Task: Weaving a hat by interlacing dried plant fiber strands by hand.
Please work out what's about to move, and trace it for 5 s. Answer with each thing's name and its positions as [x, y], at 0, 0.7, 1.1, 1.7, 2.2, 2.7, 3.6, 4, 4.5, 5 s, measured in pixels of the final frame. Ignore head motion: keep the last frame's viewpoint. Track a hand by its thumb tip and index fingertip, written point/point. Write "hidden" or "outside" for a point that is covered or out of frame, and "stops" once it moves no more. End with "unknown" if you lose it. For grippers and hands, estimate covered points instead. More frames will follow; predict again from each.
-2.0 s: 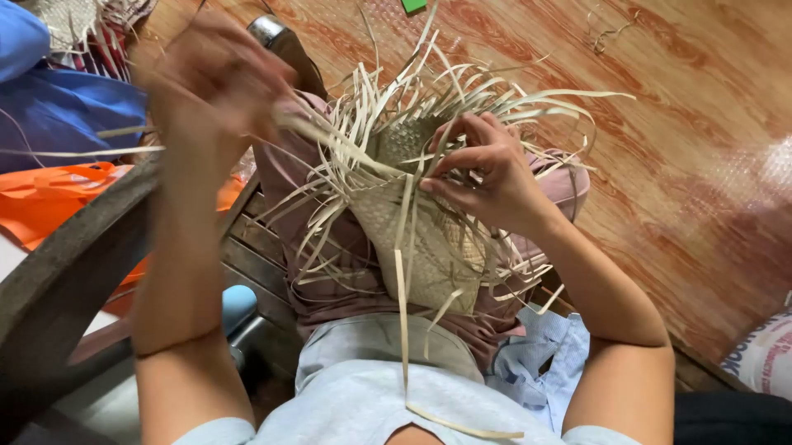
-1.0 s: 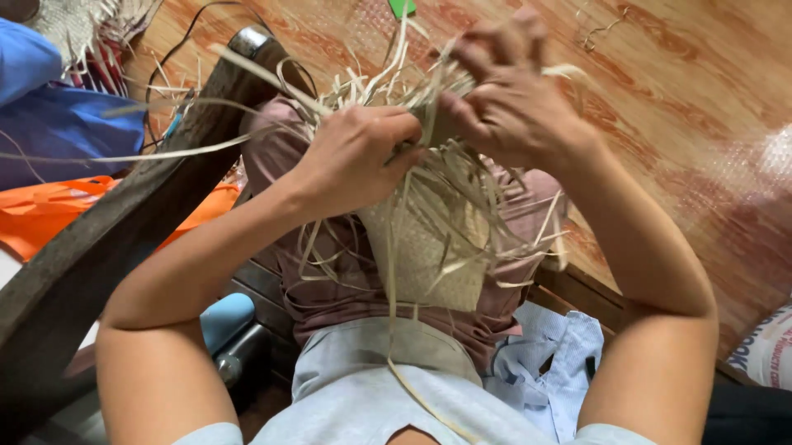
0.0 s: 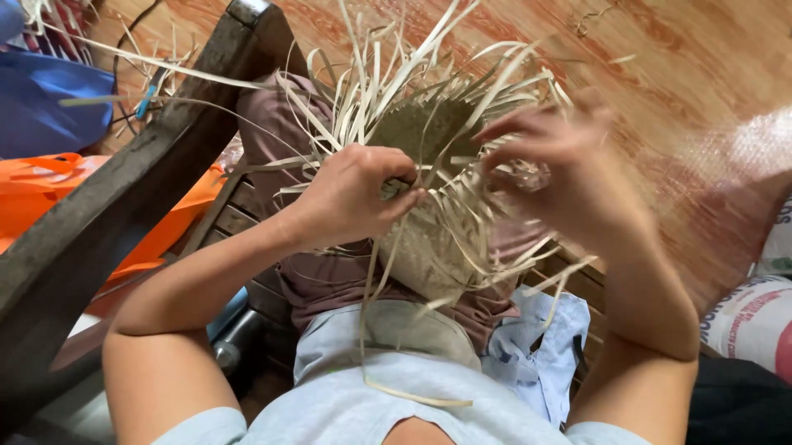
partly woven straw hat: [431, 195] [436, 196] [443, 199] [448, 198] [455, 197] [458, 194] [460, 192] [466, 198] [455, 195] [456, 198]
left hand: [413, 192]/[405, 196] [421, 190]/[430, 181] [431, 194]/[435, 190] [438, 196]/[435, 188] [442, 187]/[437, 181] [441, 167]/[440, 169] [445, 170]/[430, 198] [452, 170]/[428, 161] [427, 179]/[441, 168] [435, 178]/[442, 174]
right hand: [492, 180]/[487, 179] [459, 203]/[463, 196] [462, 205]/[470, 200] [476, 184]/[477, 182] [474, 160]/[487, 179] [506, 196]/[497, 208] [460, 333]/[484, 316] [615, 345]/[606, 325] [700, 194]/[789, 185] [474, 176]/[472, 172]

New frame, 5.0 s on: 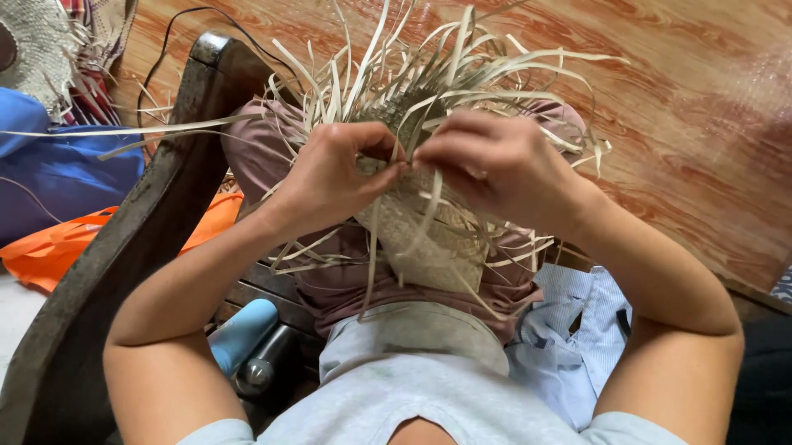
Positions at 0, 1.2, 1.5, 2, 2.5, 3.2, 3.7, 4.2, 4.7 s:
left hand: [399, 172]/[403, 166] [412, 186]/[394, 153] [405, 175]/[402, 154] [406, 175]/[406, 151] [402, 178]/[410, 145] [412, 172]/[415, 137] [418, 172]/[419, 135] [420, 172]/[433, 158] [427, 170]/[430, 159]
right hand: [428, 162]/[423, 159] [420, 173]/[422, 168] [418, 210]/[413, 203] [431, 190]/[428, 170] [425, 188]/[429, 181] [433, 183]/[422, 185] [438, 157]/[437, 146] [538, 12]/outside [455, 182]/[470, 177]

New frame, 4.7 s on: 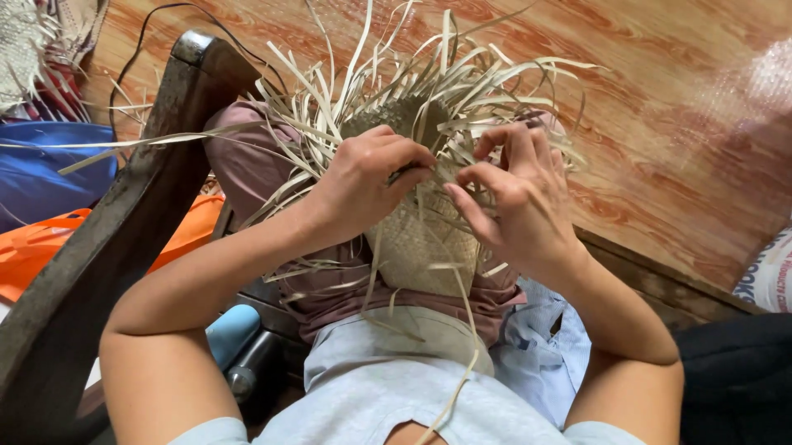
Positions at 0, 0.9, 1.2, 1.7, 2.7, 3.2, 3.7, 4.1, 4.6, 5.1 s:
partly woven straw hat: [418, 193] [423, 192] [423, 188] [409, 181] [395, 183] [399, 186] [389, 181] [391, 183] [405, 182] [409, 182]
left hand: [424, 175]/[427, 165] [412, 170]/[400, 168] [405, 173]/[389, 172] [373, 171]/[363, 169] [368, 177]/[350, 168] [370, 178]/[367, 157] [367, 174]/[372, 135] [372, 177]/[375, 131] [380, 182]/[381, 135] [372, 183]/[377, 142]
right hand: [451, 188]/[466, 183] [655, 166]/[651, 156] [430, 148]/[433, 126] [386, 178]/[394, 163] [626, 80]/[700, 80] unknown

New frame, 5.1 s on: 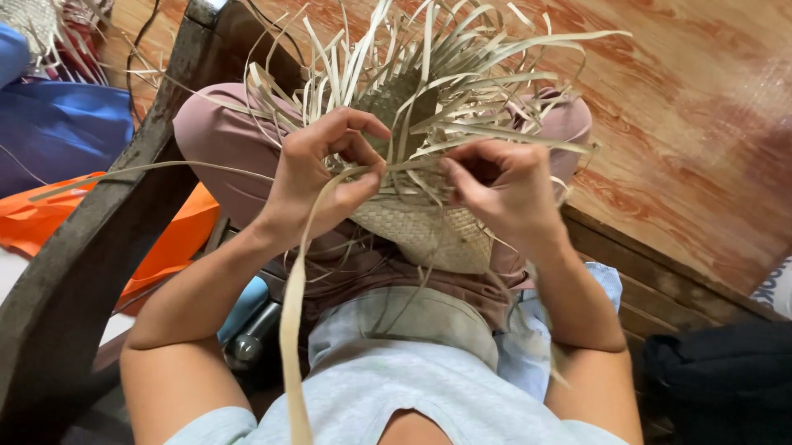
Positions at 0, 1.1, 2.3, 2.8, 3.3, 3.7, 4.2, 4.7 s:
partly woven straw hat: [418, 177] [409, 178] [414, 181] [417, 181] [409, 175] [406, 185] [392, 196] [357, 212]
left hand: [379, 177]/[387, 134] [370, 167]/[383, 147] [365, 172]/[371, 171] [369, 172]/[372, 171] [380, 162]/[381, 155] [376, 168]/[383, 151] [390, 168]/[393, 162] [372, 164]/[364, 168]
right hand: [444, 171]/[440, 162] [399, 159]/[399, 153] [384, 166]/[385, 158] [374, 166]/[379, 161] [384, 240]/[376, 247] [399, 159]/[388, 150] [397, 157]/[391, 147] [386, 167]/[388, 165]

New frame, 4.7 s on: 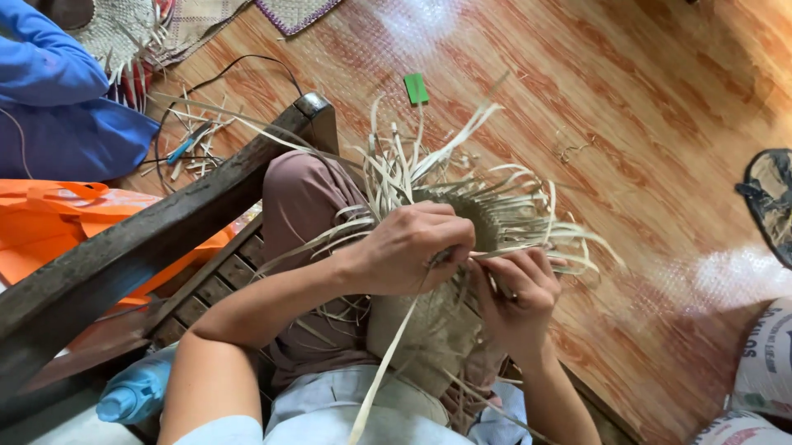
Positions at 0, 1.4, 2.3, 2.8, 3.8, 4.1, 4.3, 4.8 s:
partly woven straw hat: [436, 287] [441, 274] [454, 262] [454, 268] [464, 273] stops
left hand: [460, 254]/[456, 256] [440, 255]/[443, 251] [454, 249]/[464, 240] [455, 247]/[464, 242] [463, 243]/[474, 240] [464, 243]/[469, 242] [461, 247]/[463, 241] [462, 242]/[473, 236]
right hand: [467, 259]/[472, 259] [454, 253]/[449, 252] [464, 260]/[458, 261] [460, 261]/[458, 259] [479, 236]/[478, 235] [480, 232]/[481, 232] [482, 228]/[487, 223] [473, 221]/[500, 201]

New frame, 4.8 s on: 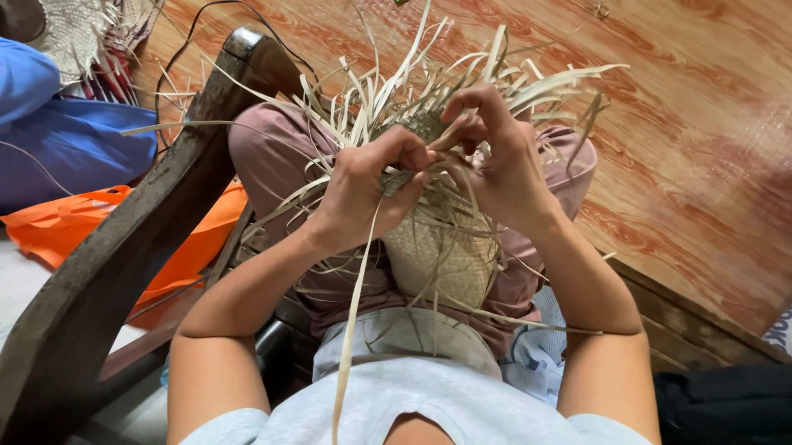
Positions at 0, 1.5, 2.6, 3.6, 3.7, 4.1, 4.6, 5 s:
left hand: [422, 177]/[428, 167] [416, 171]/[415, 140] [418, 185]/[421, 146] [423, 194]/[433, 184] [423, 192]/[431, 185] [425, 194]/[432, 189] [429, 192]/[433, 169] [432, 198]/[434, 167]
right hand: [430, 150]/[450, 117] [442, 201]/[454, 178] [418, 179]/[437, 122] [449, 195]/[441, 192] [446, 197]/[444, 195] [456, 185]/[451, 185] [454, 157]/[454, 154] [455, 160]/[456, 159]

